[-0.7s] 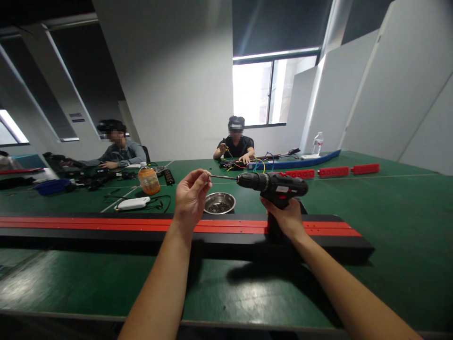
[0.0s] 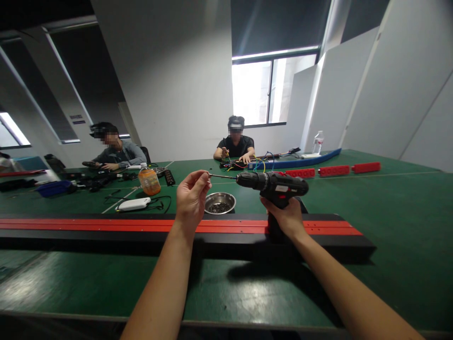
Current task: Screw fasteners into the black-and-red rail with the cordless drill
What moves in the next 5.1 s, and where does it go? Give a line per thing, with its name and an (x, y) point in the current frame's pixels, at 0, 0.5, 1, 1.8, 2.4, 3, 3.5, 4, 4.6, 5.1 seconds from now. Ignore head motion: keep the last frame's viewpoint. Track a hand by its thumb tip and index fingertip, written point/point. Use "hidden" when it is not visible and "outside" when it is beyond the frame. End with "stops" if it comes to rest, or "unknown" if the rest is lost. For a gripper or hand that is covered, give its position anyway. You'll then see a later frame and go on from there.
black cordless drill: (279, 188) (279, 188) (278, 188) (282, 191) (295, 198) (289, 192) (267, 182) (245, 179) (247, 180) (268, 167)
small screw: (210, 175) (210, 175) (208, 175) (229, 210) (242, 233) (241, 232) (240, 233) (238, 235) hidden hidden
left hand: (208, 175)/(204, 173) (209, 175)/(206, 173) (207, 176)/(205, 174) (219, 206)/(222, 207) (227, 209)/(222, 215) (227, 209)/(222, 215) (227, 209)/(222, 215) (227, 209)/(220, 217) (226, 210)/(221, 216) (226, 209)/(223, 215)
right hand: (262, 199)/(266, 205) (261, 199)/(265, 202) (261, 199)/(266, 204) (270, 205)/(273, 201) (298, 216)/(300, 209) (294, 210)/(297, 204) (280, 199)/(284, 189) (258, 192)/(256, 175) (258, 192)/(258, 175) (258, 187)/(263, 178)

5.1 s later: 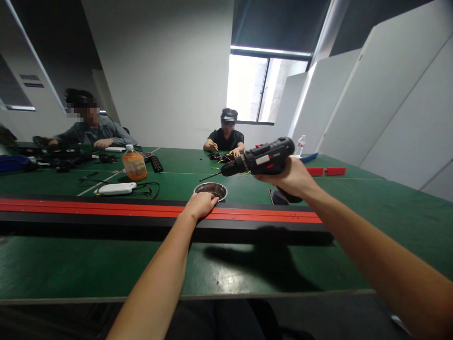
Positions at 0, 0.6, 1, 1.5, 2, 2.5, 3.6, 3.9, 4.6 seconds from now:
black cordless drill: (268, 160) (268, 179) (273, 180) stops
left hand: (220, 198)/(215, 204) (219, 198)/(214, 203) (219, 198)/(213, 205) (219, 198)/(214, 203) (216, 200)/(215, 201) (216, 190)/(214, 189) (212, 159)/(208, 158) (215, 161)/(212, 159) (210, 170)/(208, 170)
right hand: (257, 177)/(261, 170) (252, 188)/(258, 193) (257, 188)/(261, 196) stops

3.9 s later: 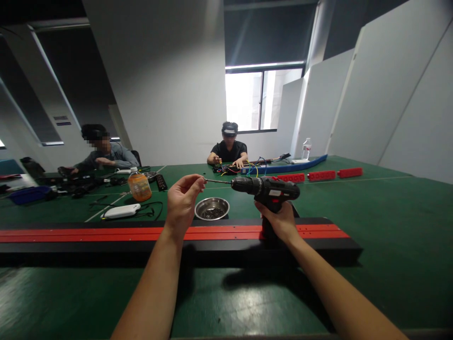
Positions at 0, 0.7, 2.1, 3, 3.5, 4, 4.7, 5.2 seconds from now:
black cordless drill: (272, 192) (272, 192) hidden (241, 179) (244, 181) (268, 177) (266, 191) (268, 191)
small screw: (205, 179) (207, 177) hidden (230, 231) hidden hidden hidden hidden
left hand: (204, 180)/(202, 177) (204, 187)/(203, 188) (217, 215)/(217, 218) (220, 216)/(214, 224) (221, 216)/(216, 223) (219, 216)/(217, 218) (217, 212)/(215, 213) (205, 190)/(203, 189)

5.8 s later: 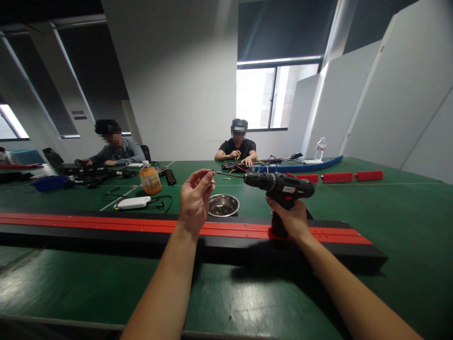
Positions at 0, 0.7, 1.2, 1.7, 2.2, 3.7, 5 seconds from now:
black cordless drill: (285, 190) (285, 189) (285, 190) (285, 190) (286, 189) (295, 196) (281, 176)
small screw: (214, 173) (216, 172) (218, 173) (218, 173) (215, 171) (247, 237) hidden
left hand: (213, 175)/(209, 172) (218, 173)/(213, 170) (219, 174)/(215, 170) (218, 173)/(215, 170) (214, 174)/(212, 172) (225, 210)/(225, 214) (226, 210)/(227, 214)
right hand: (267, 199)/(273, 209) (267, 199)/(273, 208) (267, 200)/(273, 209) (267, 200)/(272, 209) (267, 199)/(273, 209) (301, 209)/(311, 205) (275, 195)/(277, 183)

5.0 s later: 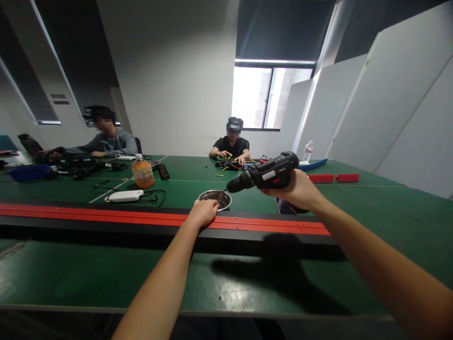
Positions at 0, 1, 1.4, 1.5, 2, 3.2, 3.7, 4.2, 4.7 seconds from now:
black cordless drill: (270, 175) (268, 187) (268, 188) (268, 188) (268, 188) (270, 189) (287, 197) (276, 187) (245, 176)
small screw: hidden hidden hidden hidden (208, 169) (207, 171) (232, 216) (237, 219) (236, 221)
left hand: (220, 205)/(220, 209) (219, 206)/(221, 202) (209, 179)/(203, 170) (206, 176)/(200, 166) (206, 169)/(199, 161) (214, 203)/(217, 202) (218, 205)/(219, 206) (218, 205)/(219, 207) (223, 206)/(218, 213)
right hand: (265, 191)/(267, 180) (252, 196)/(256, 202) (252, 198)/(256, 203) (252, 197)/(256, 203) (253, 197)/(255, 201) (254, 199)/(257, 197) (284, 211)/(288, 206) (282, 200)/(286, 195) (261, 186)/(258, 175)

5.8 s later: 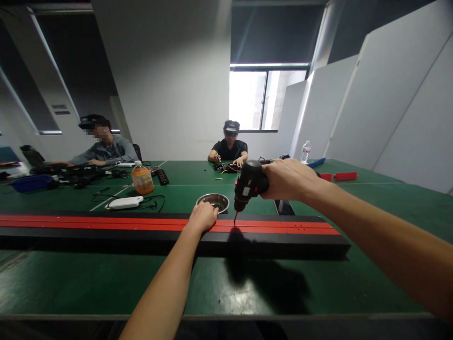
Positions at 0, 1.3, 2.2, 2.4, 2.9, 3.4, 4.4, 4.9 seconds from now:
black cordless drill: (251, 181) (266, 190) stops
left hand: (218, 207)/(213, 212) (220, 212)/(220, 214) (196, 179)/(195, 178) (196, 176)/(196, 175) (203, 177)/(201, 174) (204, 177)/(199, 174) (187, 172)/(201, 169) (200, 176)/(202, 173)
right hand: (266, 191)/(263, 180) (251, 200)/(255, 202) (252, 201)/(255, 200) (252, 202)/(255, 199) (253, 202)/(258, 209) (253, 202)/(258, 207) (253, 202)/(257, 206) (252, 202)/(256, 203)

